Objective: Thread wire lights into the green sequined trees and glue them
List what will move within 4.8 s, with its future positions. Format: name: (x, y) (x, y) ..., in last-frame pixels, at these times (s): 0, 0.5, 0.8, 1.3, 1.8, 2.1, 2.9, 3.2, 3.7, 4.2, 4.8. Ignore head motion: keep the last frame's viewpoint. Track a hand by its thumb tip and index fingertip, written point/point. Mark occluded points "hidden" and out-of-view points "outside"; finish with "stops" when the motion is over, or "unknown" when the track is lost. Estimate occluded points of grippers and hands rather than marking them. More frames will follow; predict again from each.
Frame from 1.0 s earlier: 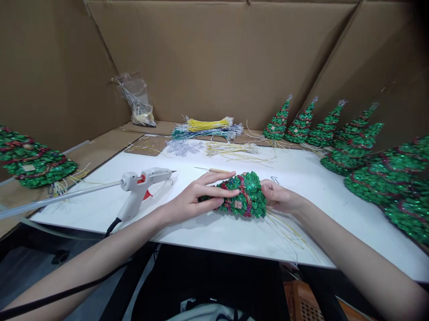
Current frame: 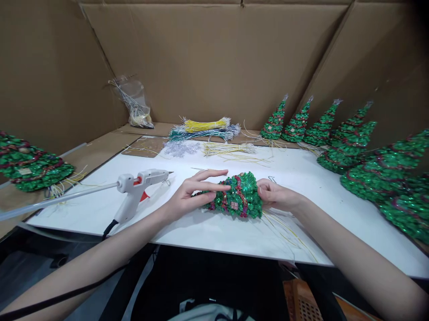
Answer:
green sequined tree: (237, 196) (237, 196) (234, 195) (232, 195) (233, 196) (231, 196) (231, 195) (231, 196) (235, 201) (234, 209) (236, 209)
yellow wire light: hidden hidden hidden hidden (234, 154) (236, 149) (230, 141) (225, 159) (225, 182) (226, 190) (222, 196)
left hand: (218, 196)/(233, 190) (217, 197)/(233, 191) (213, 188)/(226, 184) (208, 179)/(217, 179) (206, 179)/(217, 180) (207, 174)/(217, 174) (221, 135)/(238, 137) (232, 168)/(234, 168) (227, 182)/(225, 183) (224, 190)/(224, 191) (218, 194)/(222, 199)
right hand: (260, 192)/(265, 200) (259, 190)/(267, 200) (269, 182)/(259, 192) (257, 160)/(255, 159) (249, 163)/(249, 163) (254, 152)/(256, 154) (250, 156)/(241, 164) (251, 186)/(247, 187) (261, 210)/(242, 181) (273, 224)/(241, 181) (269, 220)/(242, 183)

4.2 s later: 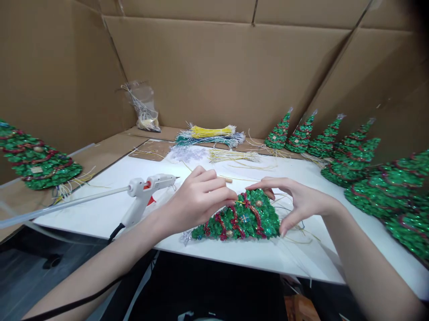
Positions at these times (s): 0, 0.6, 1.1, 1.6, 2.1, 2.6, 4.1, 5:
yellow wire light: (235, 200) (230, 206) (228, 207) (230, 207) (231, 210) (232, 210) (233, 216) (234, 216)
left hand: (234, 200)/(233, 201) (227, 204)/(230, 208) (225, 207)/(226, 208) (226, 207)/(226, 211) (227, 212)/(228, 213) (227, 210)/(228, 212) (230, 216)/(232, 217) (230, 217)/(230, 218)

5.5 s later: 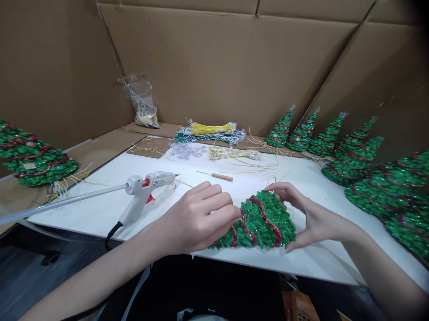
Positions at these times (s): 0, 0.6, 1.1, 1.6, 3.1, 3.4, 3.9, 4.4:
green sequined tree: (248, 217) (249, 210) (251, 206) (250, 207) (251, 210) stops
yellow wire light: (240, 218) (238, 219) (249, 198) (247, 197) (243, 209) (238, 207) (236, 206) (240, 209)
left hand: (235, 217)/(238, 217) (233, 217)/(235, 216) (246, 200)/(246, 202) (245, 196)/(243, 200) (244, 208)/(244, 215) (244, 207)/(244, 213) stops

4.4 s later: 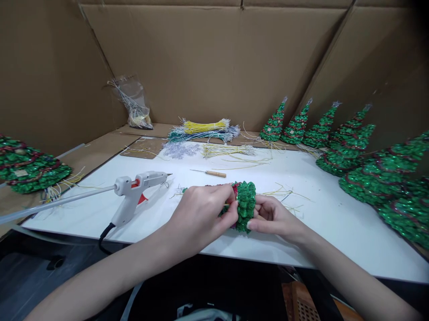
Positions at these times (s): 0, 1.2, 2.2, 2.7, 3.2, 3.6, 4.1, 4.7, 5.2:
green sequined tree: (241, 206) (241, 206) (239, 213) (237, 207) (237, 205) (240, 214) (231, 203) (238, 207) (231, 202)
yellow wire light: (228, 204) hidden hidden (232, 204) (232, 199) (231, 199) (229, 198) stops
left hand: (231, 202)/(229, 209) (224, 206)/(229, 209) (224, 207)/(253, 204) (227, 204)/(238, 196) (225, 198)/(241, 193) (229, 197)/(248, 200) (226, 192)/(207, 202) (222, 191)/(225, 204) (221, 191)/(204, 201)
right hand: (246, 226)/(244, 218) (246, 227)/(247, 219) (246, 227)/(240, 213) (245, 227)/(242, 214) (247, 222)/(243, 211) (246, 224)/(251, 213) (247, 221)/(262, 211) (248, 223)/(262, 216) (247, 222)/(256, 218)

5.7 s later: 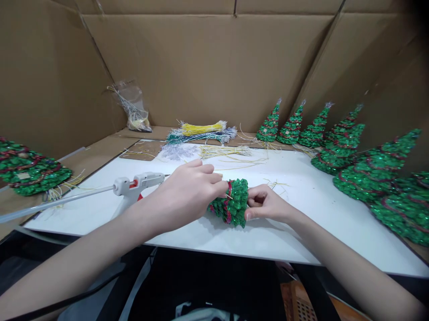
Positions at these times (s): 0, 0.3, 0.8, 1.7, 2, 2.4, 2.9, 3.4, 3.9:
yellow wire light: (227, 196) (227, 202) (226, 196) (220, 191) (221, 193) (223, 191) (225, 189) (224, 191) (224, 195)
left hand: (209, 187)/(213, 199) (218, 191)/(217, 201) (211, 178)/(210, 194) (210, 182)/(207, 188) (210, 181)/(211, 188) (216, 183)/(212, 189) (225, 186)/(220, 193) (225, 190)/(220, 197) (213, 187)/(217, 195)
right hand: (242, 219)/(262, 209) (243, 220)/(259, 212) (242, 219)/(261, 208) (240, 215)/(253, 211) (241, 217)/(261, 208) stops

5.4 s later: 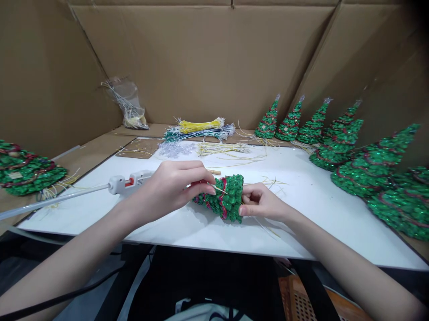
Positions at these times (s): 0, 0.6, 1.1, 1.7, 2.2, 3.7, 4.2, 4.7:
green sequined tree: (221, 197) (223, 199) (226, 199) (226, 198) (228, 198) (217, 196) (212, 197) (208, 193)
yellow wire light: (219, 189) (221, 192) (224, 192) (255, 218) (262, 228) (257, 229) (249, 233) (235, 236)
left hand: (211, 187)/(211, 188) (214, 190)/(214, 194) (223, 193)/(221, 200) (217, 192)/(216, 196) (217, 195)/(207, 197) (123, 210)/(116, 207) (145, 200)/(147, 195) unknown
right hand: (236, 214)/(256, 205) (235, 213)/(254, 205) (235, 214)/(255, 206) (242, 202)/(238, 206) (234, 201)/(240, 210) (234, 202)/(242, 212) (228, 203)/(240, 211) (220, 195)/(233, 207)

